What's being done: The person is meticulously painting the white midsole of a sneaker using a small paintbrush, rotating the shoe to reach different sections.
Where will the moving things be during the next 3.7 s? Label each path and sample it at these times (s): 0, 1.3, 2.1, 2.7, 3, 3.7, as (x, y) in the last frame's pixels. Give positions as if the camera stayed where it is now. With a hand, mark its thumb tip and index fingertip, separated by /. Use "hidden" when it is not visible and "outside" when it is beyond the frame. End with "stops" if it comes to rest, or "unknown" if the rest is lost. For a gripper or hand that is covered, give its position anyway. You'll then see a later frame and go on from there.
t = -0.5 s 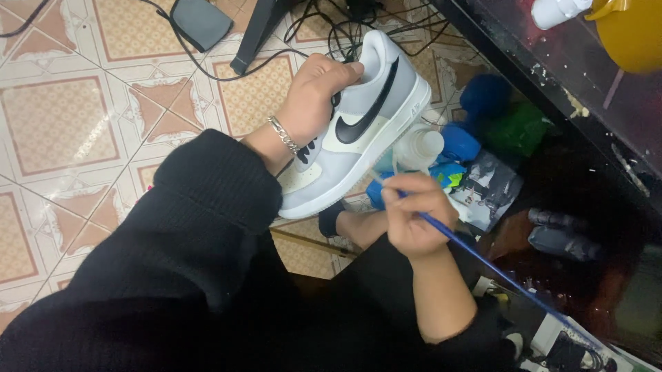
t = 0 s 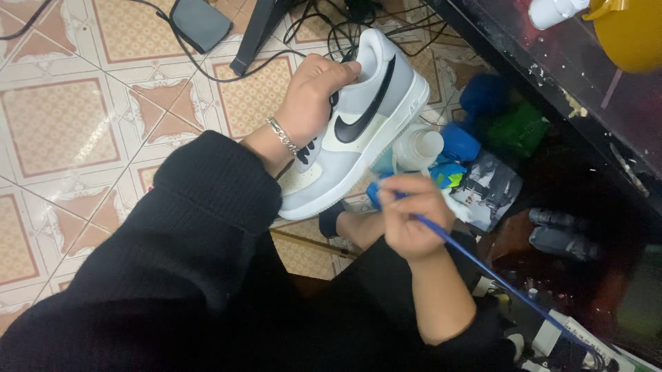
grey and white sneaker with black swoosh: (353, 130) (353, 135) (345, 125) (354, 82) (363, 119) (352, 154)
blue-handled paintbrush: (482, 265) (488, 231) outside outside outside outside
left hand: (359, 65)/(323, 97) (362, 66)/(334, 108) (337, 48)/(323, 77) (315, 96)/(329, 68) (321, 117)/(351, 105) (391, 153)/(383, 144)
right hand: (381, 195)/(393, 205) (411, 165)/(416, 177) (653, 135)/outside outside outside outside

